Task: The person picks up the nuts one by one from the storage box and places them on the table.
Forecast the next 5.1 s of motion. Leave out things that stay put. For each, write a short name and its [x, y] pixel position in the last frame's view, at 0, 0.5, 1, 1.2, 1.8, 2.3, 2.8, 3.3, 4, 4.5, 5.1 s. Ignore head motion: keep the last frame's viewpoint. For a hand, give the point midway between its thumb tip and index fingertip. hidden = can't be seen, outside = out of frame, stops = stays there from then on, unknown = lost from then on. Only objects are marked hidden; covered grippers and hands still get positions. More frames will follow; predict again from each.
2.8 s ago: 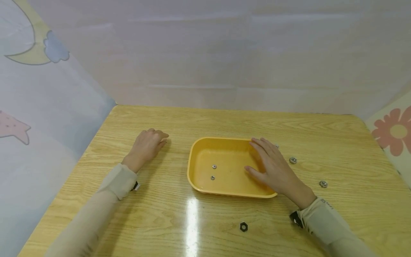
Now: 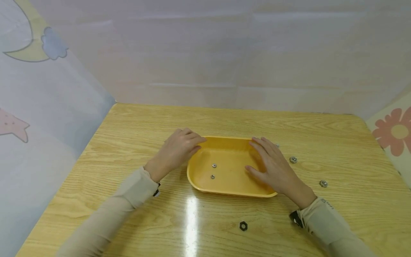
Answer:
left hand: [207, 146] [214, 151] [217, 153] [218, 154] [220, 157] [222, 161] [222, 163] [222, 164] [220, 167] stops

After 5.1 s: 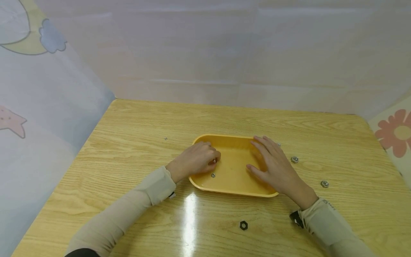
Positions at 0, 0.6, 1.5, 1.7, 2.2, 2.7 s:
small silver nut: [215, 161] [215, 160] [214, 150] [212, 148] [209, 141] [205, 135]
left hand: [220, 163] [218, 163] [219, 152] [217, 149] [215, 143] [210, 135]

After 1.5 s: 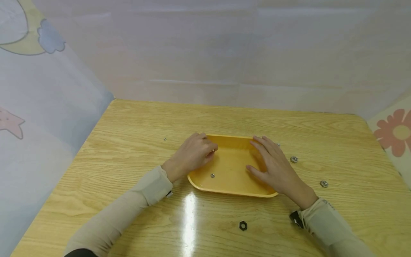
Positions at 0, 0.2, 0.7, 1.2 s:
small silver nut: [214, 151] [212, 148] [209, 141] [204, 135]
left hand: [218, 152] [217, 150] [214, 143] [210, 136]

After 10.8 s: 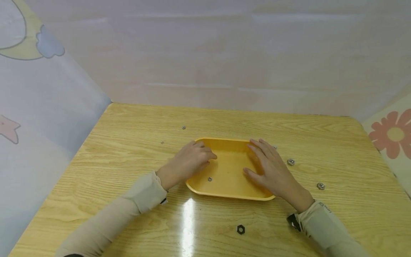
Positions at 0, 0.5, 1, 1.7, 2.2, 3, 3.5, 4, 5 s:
small silver nut: [210, 179] [210, 179] [210, 179] hidden hidden hidden hidden [210, 168] [201, 156]
left hand: [216, 162] [218, 168] [219, 173] [218, 179] [216, 181] [216, 181] [217, 175] [216, 171] [208, 159]

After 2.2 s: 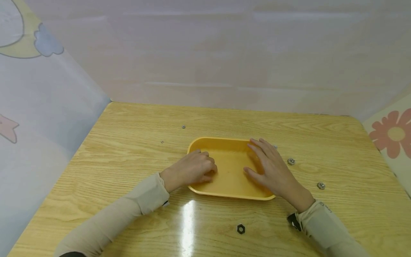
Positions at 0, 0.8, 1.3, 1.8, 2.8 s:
small silver nut: hidden hidden hidden [210, 168] [201, 155]
left hand: [216, 180] [216, 181] [217, 174] [216, 171] [208, 159]

